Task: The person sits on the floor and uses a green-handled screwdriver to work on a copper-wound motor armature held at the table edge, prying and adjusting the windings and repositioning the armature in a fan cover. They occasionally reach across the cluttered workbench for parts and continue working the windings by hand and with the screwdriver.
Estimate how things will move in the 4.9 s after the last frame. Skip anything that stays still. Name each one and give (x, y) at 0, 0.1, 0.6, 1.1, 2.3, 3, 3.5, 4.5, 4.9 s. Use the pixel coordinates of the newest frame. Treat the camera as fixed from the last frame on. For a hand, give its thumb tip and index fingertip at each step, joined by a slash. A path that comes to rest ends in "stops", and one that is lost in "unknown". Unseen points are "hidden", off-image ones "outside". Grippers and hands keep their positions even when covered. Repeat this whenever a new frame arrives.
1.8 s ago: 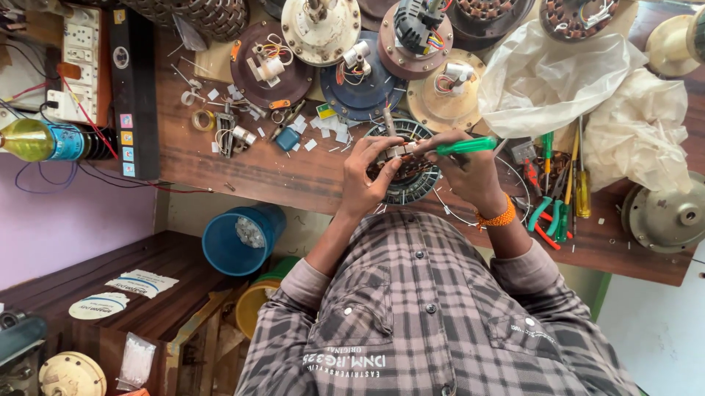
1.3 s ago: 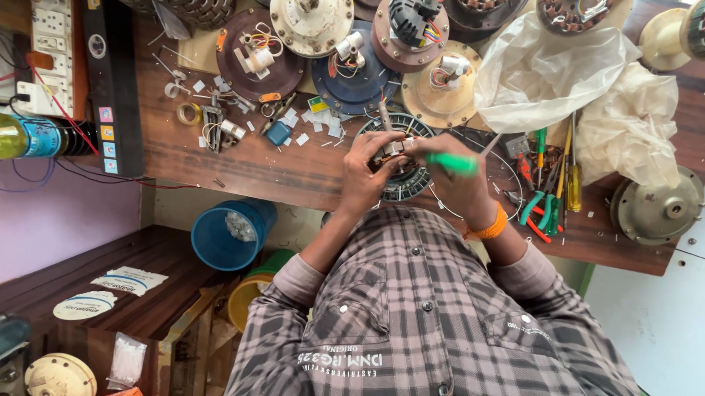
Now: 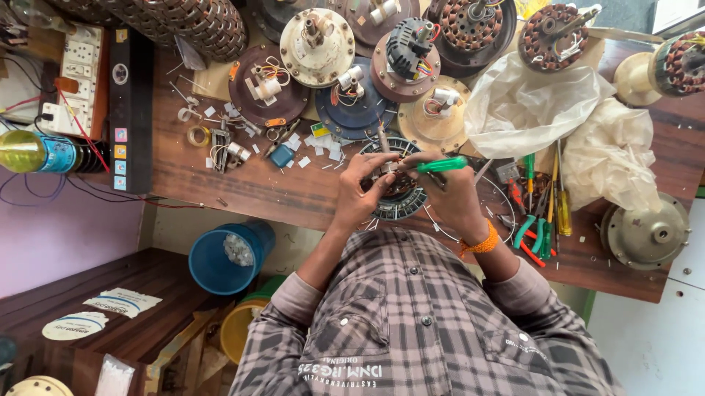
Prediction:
green-handled screwdriver: (434, 167) (424, 174) (437, 171) (436, 162) (447, 167) (454, 172) (433, 181) (443, 181) (438, 194)
left hand: (393, 178)/(393, 155) (392, 174)/(394, 152) (383, 175)/(384, 152) (394, 175)/(391, 150) (390, 179)/(394, 158) (375, 176)/(378, 157) (392, 178)/(397, 159) (394, 187)/(400, 164) (394, 193)/(398, 168)
right hand: (413, 173)/(409, 159) (411, 174)/(403, 163) (419, 170)/(410, 162) (417, 167)/(412, 154) (424, 172)/(423, 161) (424, 176)/(426, 166) (410, 181)/(411, 169) (418, 180)/(420, 169) (418, 185)/(414, 178)

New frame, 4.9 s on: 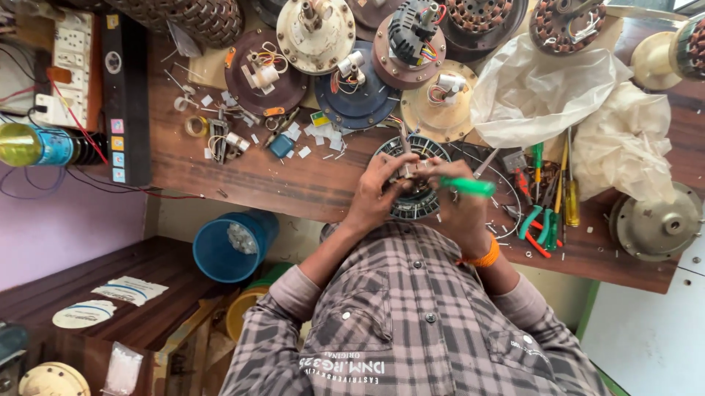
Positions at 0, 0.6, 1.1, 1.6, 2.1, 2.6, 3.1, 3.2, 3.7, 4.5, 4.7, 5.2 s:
green-handled screwdriver: (458, 184) (487, 185) (467, 204) (489, 187) (471, 178) (471, 195) (478, 189) (478, 183) (451, 190) (388, 194) (392, 188) (391, 172)
copper-wound motor armature with shaft: (409, 176) (421, 182) (419, 183) (416, 177) (416, 178) (421, 181) (416, 175) (418, 175) (414, 178) (363, 173) (359, 171) (358, 166)
left hand: (410, 183)/(414, 157) (418, 195)/(428, 160) (424, 186)/(439, 161) (411, 177)/(406, 136) (413, 176)/(419, 156) (418, 174)/(427, 156) (399, 177)/(403, 150) (403, 176)/(407, 149) (410, 173)/(415, 153) (360, 172)/(374, 150) (355, 173)/(373, 148) (353, 160)/(371, 143)
right hand: (436, 174)/(432, 167) (457, 182)/(462, 173) (445, 189)/(445, 184) (455, 185)/(459, 178) (442, 178)/(442, 168) (439, 190)/(442, 180) (447, 180)/(450, 172) (448, 176)/(451, 168) (427, 188)/(428, 180) (368, 184)/(379, 182) (366, 178)/(381, 172) (370, 179)/(382, 171)

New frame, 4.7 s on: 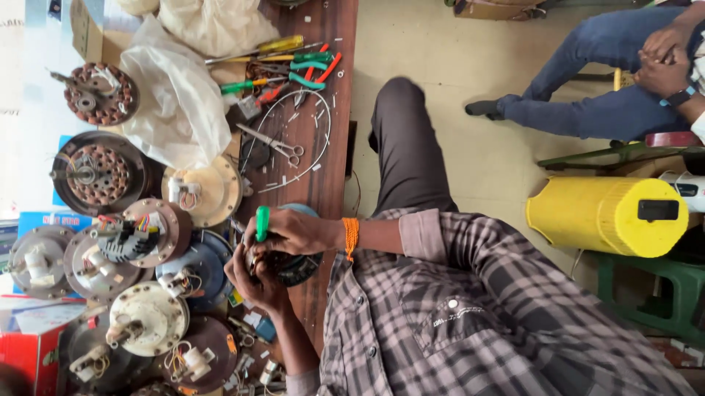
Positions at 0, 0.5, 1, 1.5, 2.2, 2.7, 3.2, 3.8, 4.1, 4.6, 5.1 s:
green-handled screwdriver: (262, 228) (246, 231) (256, 227) (310, 150) (293, 174) (293, 166) (307, 159) (307, 159) (302, 172) (318, 176) (348, 197)
copper-wound motor armature with shaft: (260, 255) (258, 255) (261, 255) (279, 217) (278, 211) (279, 208) (284, 204) (286, 208) (278, 207) stops
left hand: (259, 261)/(238, 244) (249, 263)/(235, 246) (250, 259)/(240, 244) (290, 226)/(261, 210) (290, 208)/(266, 196) (292, 204)/(268, 192) (296, 201)/(272, 190) (289, 219)/(269, 210) (283, 204)/(266, 195) (283, 208)/(268, 200) (256, 245)/(251, 232)
right hand: (254, 256)/(246, 243) (255, 252)/(245, 241) (260, 248)/(251, 238) (297, 174)/(293, 168) (285, 192)/(276, 187) (288, 186)/(280, 184) (298, 179)/(292, 177) (295, 182)/(291, 177) (290, 190)/(285, 187) (306, 188)/(294, 191) (312, 165)/(307, 163)

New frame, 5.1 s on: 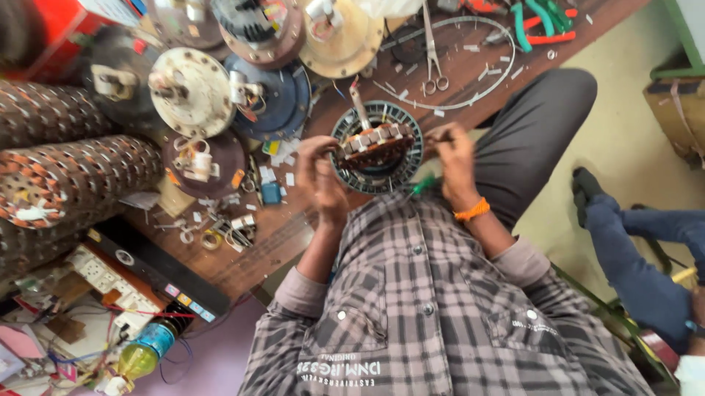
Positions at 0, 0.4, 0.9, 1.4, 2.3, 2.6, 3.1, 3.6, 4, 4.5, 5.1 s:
green-handled screwdriver: (424, 186) (441, 151) (463, 156) (489, 110) (445, 144) (438, 138) (427, 135) (383, 117) (367, 110) (385, 100) (452, 104)
copper-wound motor armature with shaft: (374, 145) (374, 145) (374, 145) (381, 143) (382, 141) (381, 141) (385, 142) (332, 120) (305, 112) (318, 111) (376, 125)
left hand: (325, 157)/(329, 139) (280, 161)/(292, 159) (429, 182)/(438, 175) (374, 154)/(369, 128) (398, 144)/(393, 115) (398, 143)/(395, 114) (387, 145)/(386, 115) (352, 118)/(345, 97) (336, 103)/(325, 80) (345, 99)/(338, 72) (382, 143)/(371, 108)
right hand: (425, 130)/(424, 125) (439, 123)/(443, 90) (464, 160)/(487, 120) (455, 126)/(473, 100) (416, 140)/(431, 125) (412, 136)/(423, 123) (402, 136)/(405, 125) (365, 125)/(372, 112) (357, 124)/(362, 110) (366, 115)/(368, 100) (418, 113)/(422, 100)

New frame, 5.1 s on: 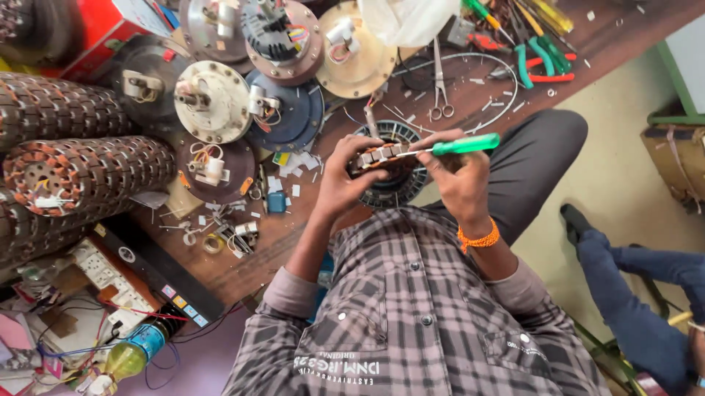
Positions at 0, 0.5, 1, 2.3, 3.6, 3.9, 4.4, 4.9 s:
green-handled screwdriver: (452, 147) (436, 160) (448, 167) (439, 175) (454, 155) (478, 152) (446, 173) (472, 152)
copper-wound motor armature with shaft: (381, 157) (385, 161) (388, 160) (388, 162) (392, 157) (395, 158) (389, 158) (397, 163)
left hand: (386, 176)/(378, 143) (392, 169)/(389, 135) (398, 170)/(396, 142) (395, 170)/(396, 144) (398, 164)/(403, 137) (396, 167)/(404, 141) (398, 167)/(408, 143) (383, 152)/(387, 124)
right hand: (420, 152)/(424, 142) (407, 160)/(409, 150) (419, 163)/(425, 158) (411, 165)/(412, 162) (421, 155)/(427, 151) (445, 153)/(453, 149) (424, 162)/(428, 157) (456, 154)/(454, 149)

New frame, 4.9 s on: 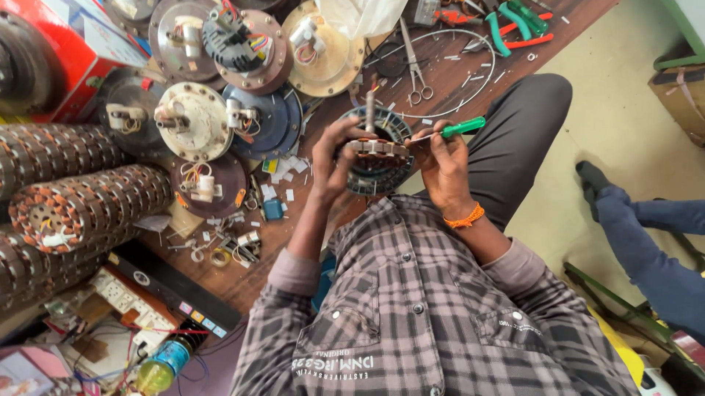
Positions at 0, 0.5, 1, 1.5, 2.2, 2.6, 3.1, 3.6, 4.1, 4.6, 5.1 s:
green-handled screwdriver: (453, 130) (481, 139) (501, 125) (453, 148) (429, 98) (411, 111) (416, 133) (430, 135) (432, 127) (431, 147) (431, 147)
copper-wound motor armature with shaft: (373, 153) (390, 153) (392, 135) (377, 129) (368, 122) (362, 123) (361, 128) (363, 139) (362, 139) (364, 142) (354, 148)
left hand: (356, 144)/(358, 116) (414, 66)/(428, 104) (388, 169)/(393, 122) (381, 147)/(375, 117) (378, 133)/(378, 102) (370, 132)/(365, 101) (372, 133)/(368, 107) (384, 149)/(379, 116) (379, 146)/(372, 116) (383, 145)/(379, 118) (364, 162)/(349, 117)
right hand: (436, 135)/(435, 130) (455, 145)/(457, 137) (472, 131)/(474, 121) (422, 158)/(426, 149) (397, 109)/(398, 98) (388, 118)/(385, 111) (387, 129)/(389, 125) (400, 134)/(404, 127) (402, 132)/(407, 123) (398, 140)/(400, 136) (398, 147)/(403, 139)

